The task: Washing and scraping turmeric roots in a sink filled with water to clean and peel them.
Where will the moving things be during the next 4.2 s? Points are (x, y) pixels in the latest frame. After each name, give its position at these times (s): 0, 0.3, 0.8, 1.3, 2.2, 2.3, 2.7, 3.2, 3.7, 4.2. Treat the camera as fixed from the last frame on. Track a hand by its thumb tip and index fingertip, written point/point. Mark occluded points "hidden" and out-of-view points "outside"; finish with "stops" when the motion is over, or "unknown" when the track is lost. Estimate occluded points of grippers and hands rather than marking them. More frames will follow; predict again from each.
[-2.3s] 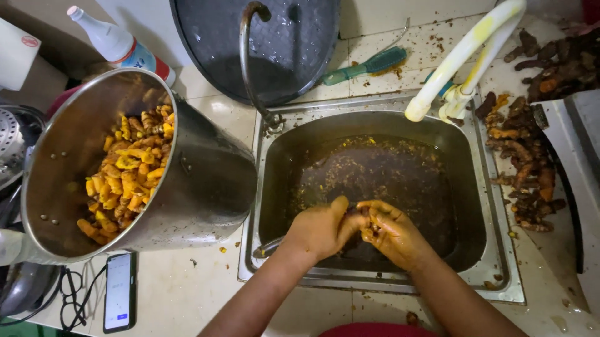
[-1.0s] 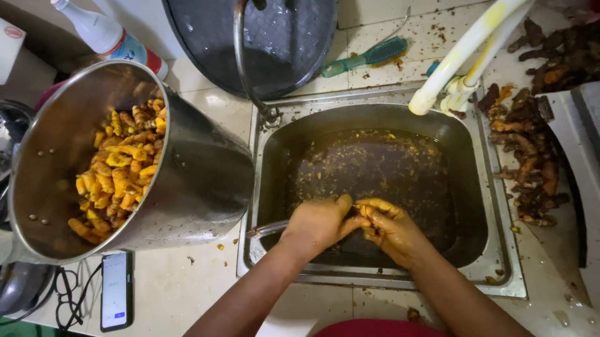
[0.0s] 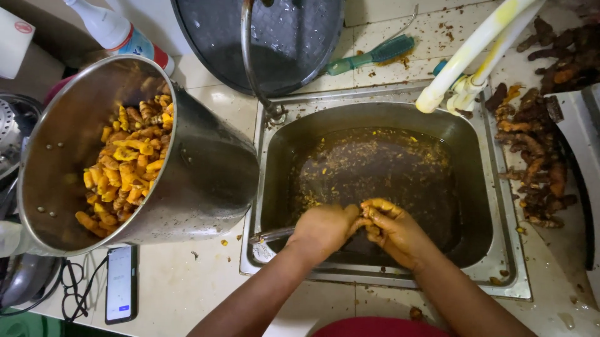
small metal knife: (296, 229) (298, 228) (294, 226) (296, 225) (295, 234) (303, 232) (335, 224) stops
handful of turmeric roots: (375, 229) (375, 227) (376, 232) (378, 230) (378, 225) (377, 225) (377, 227) (377, 229) (379, 226) (384, 218)
left hand: (358, 221)/(350, 217) (361, 223)/(349, 217) (358, 225)/(347, 213) (350, 220)/(347, 219) (355, 217)/(341, 208) (347, 213)/(342, 190) (361, 225)/(363, 197) (360, 220)/(362, 210) (358, 217)/(362, 204) (357, 219)/(360, 203)

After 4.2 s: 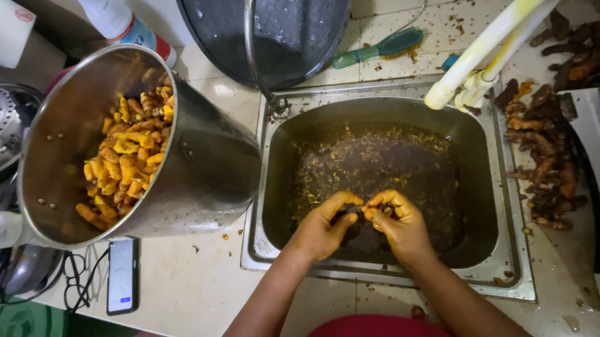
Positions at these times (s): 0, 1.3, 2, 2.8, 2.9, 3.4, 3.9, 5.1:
small metal knife: (338, 215) hidden hidden (328, 237) (335, 252) (365, 223) (371, 220) (374, 208)
small turmeric root piece: hidden hidden (366, 201) (374, 194) (374, 196) (376, 200) (376, 199) (387, 196)
handful of turmeric roots: (388, 213) (373, 206) (371, 218) (380, 210) (382, 212) (383, 221) (381, 220) (387, 212)
left hand: (361, 214)/(364, 197) (144, 172)/(107, 152) (368, 208)/(359, 197) (337, 228)/(339, 212) (341, 231)/(347, 213) (367, 220)/(365, 188) (368, 219)/(368, 191) (379, 207)/(384, 187)
right hand: (368, 211)/(371, 205) (403, 188)/(367, 183) (376, 204)/(365, 200) (381, 193)/(371, 187) (384, 196)/(373, 188) (381, 204)/(374, 192) (381, 205)/(370, 190) (391, 197)/(381, 185)

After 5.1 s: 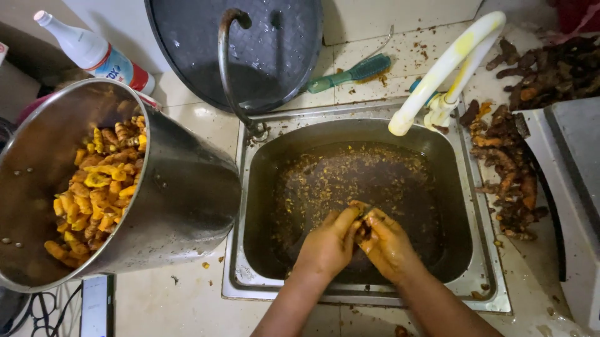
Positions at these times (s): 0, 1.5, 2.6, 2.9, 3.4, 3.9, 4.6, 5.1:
small metal knife: (351, 229) (287, 233) (301, 241) (298, 243) (290, 246) (289, 245) (289, 250) (280, 246)
small turmeric root piece: (364, 215) (359, 226) (362, 221) (361, 223) (357, 227) (361, 230) (361, 227) (355, 236)
handful of turmeric roots: (366, 231) (370, 245) (370, 245) (370, 244) (371, 248) (369, 249) (369, 248) (367, 254)
left hand: (355, 228)/(360, 208) (340, 238)/(345, 225) (363, 235)/(342, 224) (356, 235)/(346, 225) (353, 237)/(339, 229) (358, 240)/(338, 233) (354, 243)/(342, 232) (352, 248)/(335, 238)
right hand: (368, 216)/(358, 205) (362, 228)/(354, 220) (367, 222)/(362, 220) (365, 225)/(361, 218) (361, 227)/(356, 221) (369, 225)/(361, 226) (366, 223)/(359, 221) (358, 236)/(360, 231)

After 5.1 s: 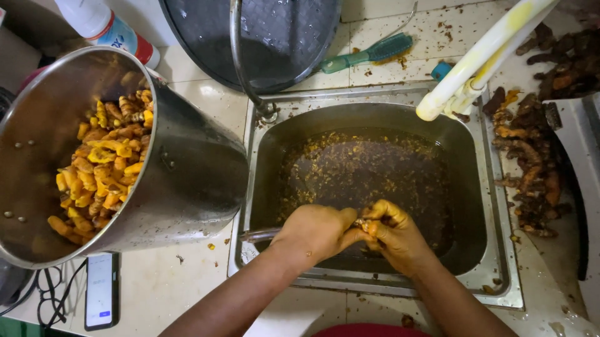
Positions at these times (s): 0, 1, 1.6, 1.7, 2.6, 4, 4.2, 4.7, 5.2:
small metal knife: (289, 231) (301, 245) (298, 234) (297, 231) (296, 226) (305, 232) (304, 232) (289, 222) (291, 214)
small turmeric root piece: (366, 224) (373, 221) (376, 213) (375, 214) (375, 206) (365, 208) (363, 207) (363, 214) (364, 215)
handful of turmeric roots: (377, 242) (379, 239) (381, 230) (381, 230) hidden hidden hidden hidden hidden
left hand: (363, 236)/(346, 225) (365, 228)/(347, 223) (371, 226)/(362, 208) (368, 227)/(361, 210) (359, 227)/(350, 216) (369, 219)/(354, 216) (364, 217)/(345, 213) (361, 227)/(340, 217) (360, 227)/(339, 216)
right hand: (368, 224)/(371, 219) (375, 214)/(371, 214) (383, 211)/(377, 211) (384, 212)/(375, 211) (383, 209)/(369, 206) (374, 212)/(362, 193) (371, 211)/(361, 197) (369, 216)/(361, 212) (369, 214)/(361, 212)

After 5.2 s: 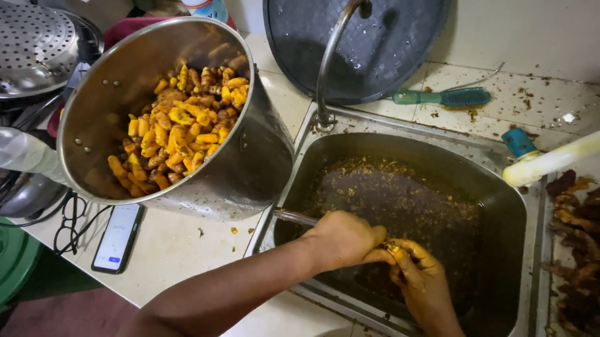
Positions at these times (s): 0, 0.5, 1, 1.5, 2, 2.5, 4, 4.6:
small metal knife: (323, 225) (344, 236) (368, 250) (371, 250) (371, 251) (363, 252) (365, 257) hidden
handful of turmeric roots: hidden hidden (414, 265) (419, 262) (414, 264) (409, 265) (401, 267) (398, 252)
left hand: (391, 260)/(369, 241) (389, 239)/(399, 217) (384, 258)/(390, 247) (386, 260)/(394, 246) (387, 257)/(390, 253) (376, 257)/(387, 250) (386, 262)/(385, 243) (177, 127)/(143, 95)
right hand: (397, 249)/(389, 245) (396, 253)/(399, 240) (395, 258)/(400, 253) (397, 258)/(402, 249) (392, 259)/(400, 253) (389, 262)/(395, 248) (392, 254)/(392, 254) (423, 244)/(394, 231)

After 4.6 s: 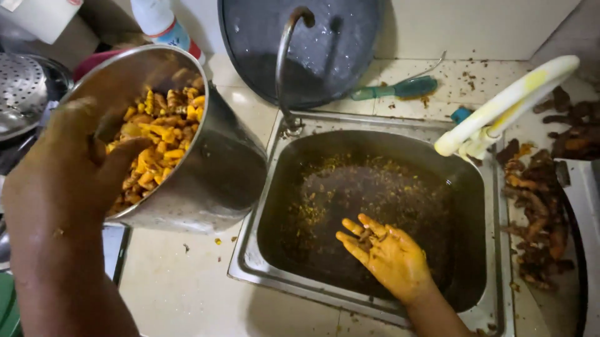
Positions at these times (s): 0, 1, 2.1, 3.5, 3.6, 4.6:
small metal knife: hidden (324, 207) (290, 235) (342, 220) (347, 228) (353, 219)
handful of turmeric roots: (368, 239) (373, 235) (389, 186) (370, 228) (371, 225) (369, 230)
left hand: (136, 149)/(100, 124) (330, 215)/(335, 211) (301, 218)/(305, 216) (366, 227)/(360, 221) (367, 232)/(363, 226) (357, 227)/(351, 225)
right hand: (389, 228)/(363, 221) (380, 231)/(372, 222) (381, 195)/(382, 177) (383, 199)/(364, 204) (382, 199)/(364, 204) (364, 227)/(366, 221)

